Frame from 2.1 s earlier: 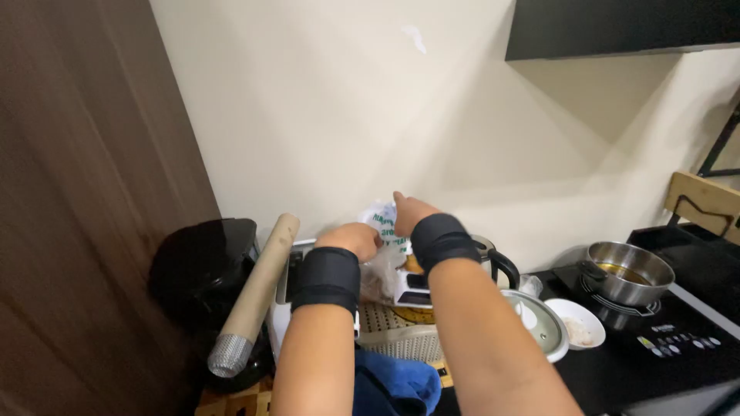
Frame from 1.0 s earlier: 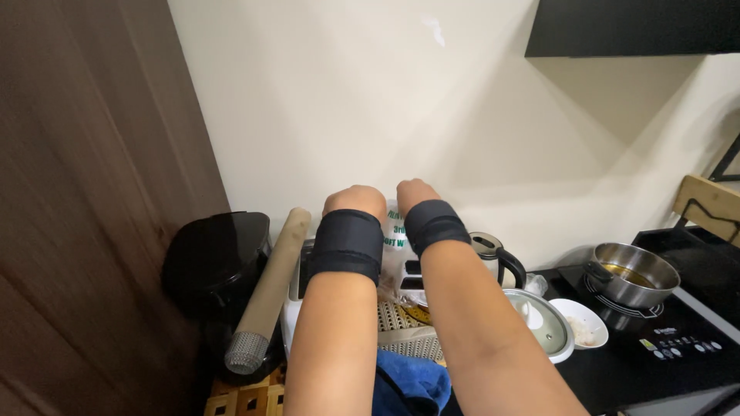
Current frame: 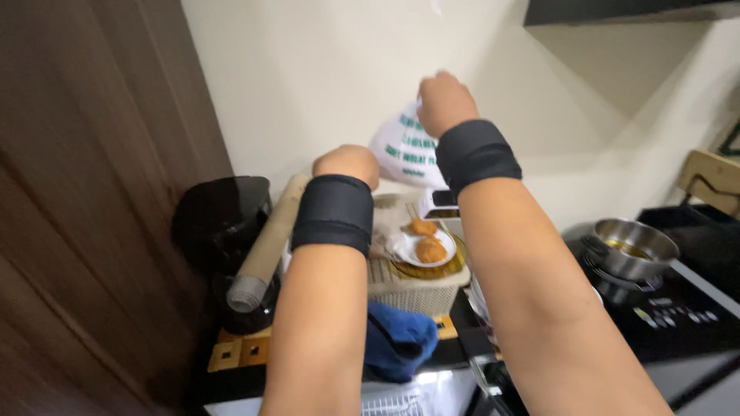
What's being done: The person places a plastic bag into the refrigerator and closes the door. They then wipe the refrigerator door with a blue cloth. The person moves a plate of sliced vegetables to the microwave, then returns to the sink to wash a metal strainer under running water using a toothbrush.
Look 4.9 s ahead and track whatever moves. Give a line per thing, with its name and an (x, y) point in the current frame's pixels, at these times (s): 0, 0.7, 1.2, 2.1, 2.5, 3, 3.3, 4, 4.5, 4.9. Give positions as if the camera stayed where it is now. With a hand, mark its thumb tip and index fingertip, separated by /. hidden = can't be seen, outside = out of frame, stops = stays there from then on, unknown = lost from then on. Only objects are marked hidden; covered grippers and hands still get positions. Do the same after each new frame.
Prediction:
white plastic flour bag with green print: (409, 148) (393, 236) outside outside outside outside outside outside outside outside
left hand: (361, 175)/(362, 173) (360, 286)/(329, 233) outside outside outside outside outside outside outside outside
right hand: (422, 109)/(424, 101) (387, 207)/(402, 200) outside outside outside outside outside outside outside outside

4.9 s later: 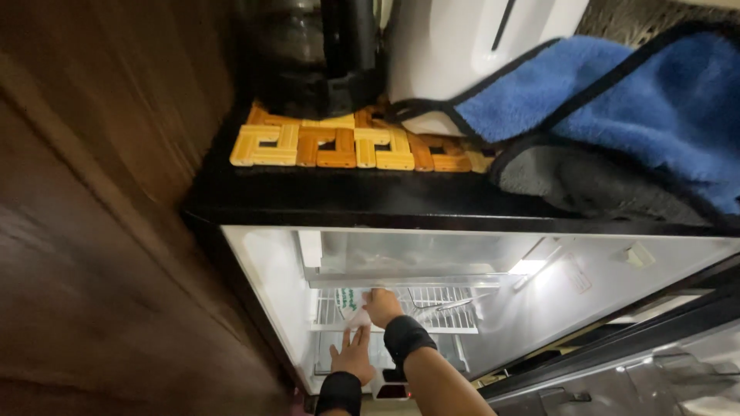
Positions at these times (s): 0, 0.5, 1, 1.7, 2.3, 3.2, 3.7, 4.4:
white plastic flour bag with green print: (354, 307) (357, 313) (368, 275) (368, 275) (368, 275) (368, 275) (368, 275) hidden
left hand: (369, 367)/(365, 324) (375, 374)/(367, 332) (355, 380)/(351, 345) outside outside unknown
right hand: (363, 305)/(368, 300) (370, 294)/(371, 290) (380, 337)/(385, 323) outside outside outside outside outside

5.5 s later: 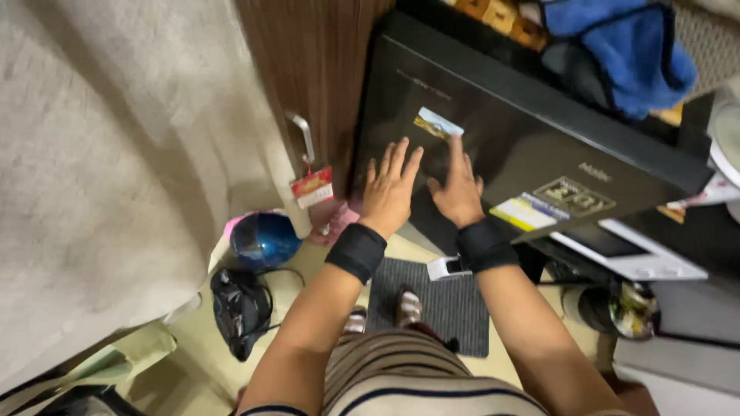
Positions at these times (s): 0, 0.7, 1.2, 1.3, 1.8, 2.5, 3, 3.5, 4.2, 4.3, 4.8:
black refrigerator door: (491, 156) (485, 156) (451, 150) stops
blue cloth with dark trim: (613, 52) (613, 52) (613, 52) (613, 52) (608, 48) (448, 263) (434, 249) (415, 271) (429, 267) (431, 270) (440, 259)
left hand: (402, 185)/(418, 148) (426, 209)/(440, 176) (517, 206)/(547, 175) (550, 177)/(589, 140) (592, 116)/(602, 99) (429, 235)/(413, 229) (367, 242)/(390, 235) (364, 247)/(388, 238) (367, 247)/(393, 241) (372, 245)/(393, 241) (376, 238)/(389, 231)
right hand: (430, 184)/(459, 134) (460, 204)/(489, 160) (520, 257)/(552, 240) (536, 256)/(567, 239) (567, 225)/(611, 197) (458, 255)/(475, 236) (471, 247)/(489, 239) (463, 256)/(475, 256) (487, 279)/(493, 262) (491, 276)/(498, 264) (494, 275)/(507, 256)

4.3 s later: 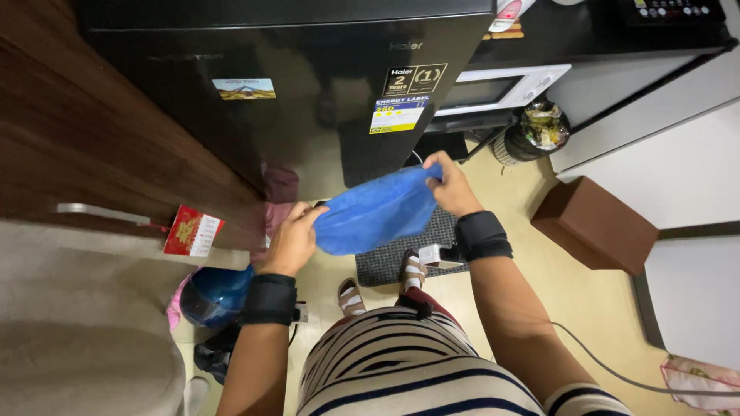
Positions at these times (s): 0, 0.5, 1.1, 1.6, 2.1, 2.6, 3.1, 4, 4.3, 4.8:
blue cloth with dark trim: (376, 210) (377, 196) (368, 195) (354, 216) (349, 209) (331, 240) (319, 214) (376, 235) (412, 209) (508, 161)
left hand: (311, 225)/(326, 210) (310, 217)/(317, 203) (301, 210)/(301, 188) (285, 199)/(293, 183) (290, 207)/(282, 198) (270, 211)/(285, 202) (291, 196)/(309, 181) (363, 223)/(365, 205) (394, 207)/(402, 207) (451, 183)/(460, 173)
right hand: (430, 181)/(428, 167) (430, 179)/(429, 156) (423, 175)/(421, 167) (408, 210)/(408, 200) (405, 209)/(405, 198) (379, 243)/(378, 238) (341, 270)/(338, 252) (377, 225)/(377, 192) (418, 214)/(431, 201) (512, 166)/(499, 161)

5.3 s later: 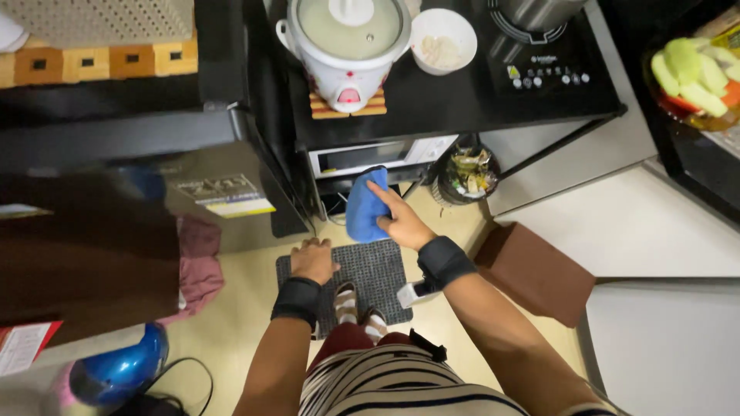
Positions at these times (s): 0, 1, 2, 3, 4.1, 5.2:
blue cloth with dark trim: (367, 207) (369, 189) (377, 163) (363, 148) stops
left hand: (337, 266)/(325, 247) (361, 217)/(350, 196) (351, 170)/(335, 156) (339, 169)/(335, 151) (387, 181)/(394, 170) (570, 163)/(568, 160)
right hand: (381, 222)/(367, 184) (414, 192)/(388, 163) (406, 167)/(402, 142) (386, 158)/(388, 150) (425, 179)/(426, 155) (614, 188)/(609, 189)

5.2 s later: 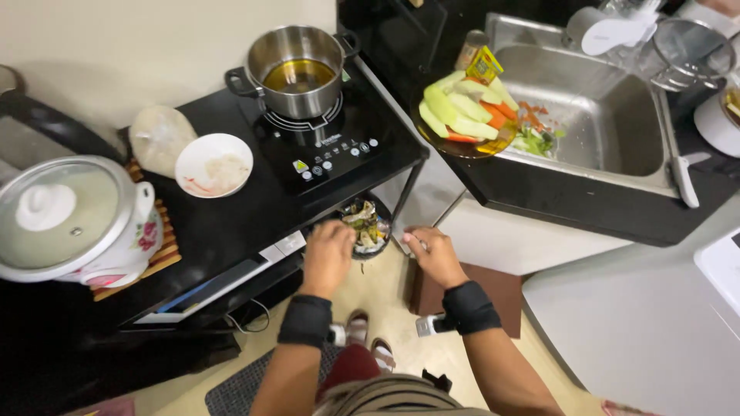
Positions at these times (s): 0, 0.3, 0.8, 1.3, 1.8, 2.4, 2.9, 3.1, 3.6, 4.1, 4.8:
left hand: (352, 235)/(350, 233) (326, 190)/(325, 185) (292, 170)/(278, 138) (300, 170)/(285, 138) (311, 171)/(295, 138) (363, 151)/(353, 160) (398, 152)/(396, 152) (425, 148)/(417, 149) (429, 145)/(410, 139) (423, 126)/(405, 116) (424, 121)/(406, 117)
right hand: (406, 238)/(406, 238) (375, 186)/(376, 182) (325, 129)/(322, 116) (314, 99)/(312, 71) (316, 94)/(321, 95) (381, 103)/(381, 97) (467, 122)/(468, 124) (501, 126)/(503, 129) (518, 129)/(517, 131) (521, 113)/(522, 98) (504, 113)/(498, 100)

